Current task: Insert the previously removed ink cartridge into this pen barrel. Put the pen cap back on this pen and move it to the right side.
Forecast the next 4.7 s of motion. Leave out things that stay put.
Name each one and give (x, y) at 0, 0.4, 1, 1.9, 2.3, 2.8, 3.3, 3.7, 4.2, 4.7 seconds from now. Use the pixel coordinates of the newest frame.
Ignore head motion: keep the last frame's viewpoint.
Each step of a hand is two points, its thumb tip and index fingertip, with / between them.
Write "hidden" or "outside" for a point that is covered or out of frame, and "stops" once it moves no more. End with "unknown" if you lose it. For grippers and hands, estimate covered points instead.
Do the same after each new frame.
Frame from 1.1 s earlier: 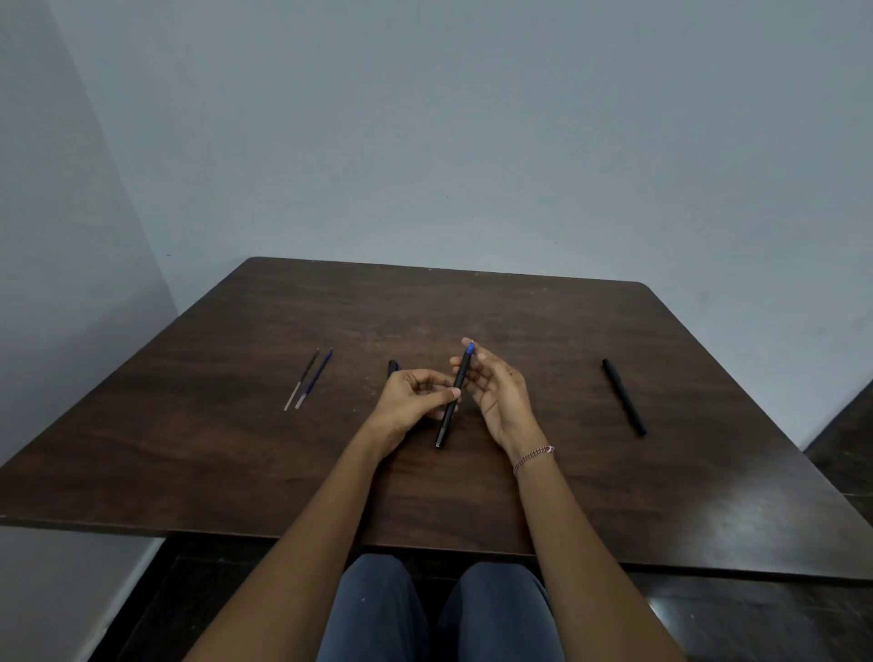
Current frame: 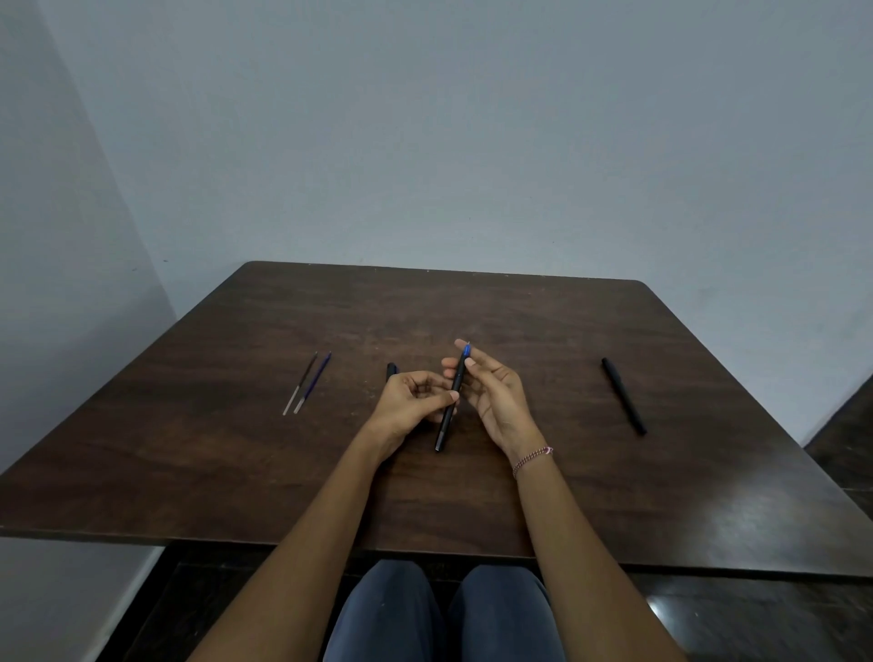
black pen with blue tip: (453, 397) (454, 401) (438, 379) (391, 372) (395, 374) (411, 384) (424, 403) stops
pen cap with blue clip: (391, 370) (391, 370) (391, 370) hidden hidden (448, 371) (480, 356) (468, 360) (455, 364) (448, 367)
left hand: (456, 399)/(455, 390) (458, 400)/(456, 390) (437, 382)/(432, 373) (393, 371)/(390, 366) (395, 372)/(393, 366) (415, 385)/(411, 378) (428, 405)/(427, 398) (427, 404)/(427, 398) (427, 406)/(427, 398) (431, 403)/(430, 391)
right hand: (465, 364)/(457, 345) (460, 363)/(461, 349) (479, 351)/(466, 347) (405, 370)/(397, 365) (404, 374)/(397, 370) (449, 374)/(457, 351) (477, 360)/(497, 342) (469, 364)/(484, 344) (456, 364)/(465, 348) (427, 391)/(454, 348)

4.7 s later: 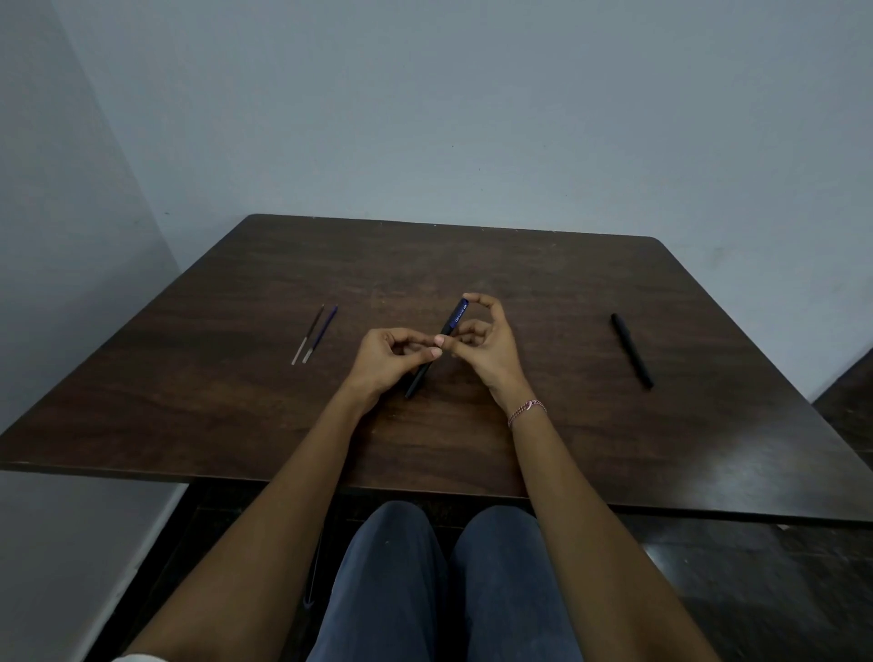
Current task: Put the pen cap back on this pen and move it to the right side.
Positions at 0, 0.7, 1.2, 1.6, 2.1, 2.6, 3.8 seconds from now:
black pen with blue tip: (434, 354) (442, 343) (443, 348) (446, 341) (481, 337) (580, 340) (622, 349)
pen cap with blue clip: (457, 315) (465, 309) (469, 315) (472, 307) (510, 310) (583, 313) (616, 323)
left hand: (439, 354)/(438, 342) (438, 360)/(436, 350) (436, 363)/(434, 353) (439, 360)/(438, 344) (463, 378)/(464, 350) (589, 381)/(578, 347) (652, 386)/(628, 350)
right hand: (435, 342)/(463, 299) (437, 340)/(474, 293) (442, 337)/(475, 303) (451, 326)/(481, 292) (506, 302)/(515, 303) (582, 296)/(583, 310) (612, 304)/(618, 324)

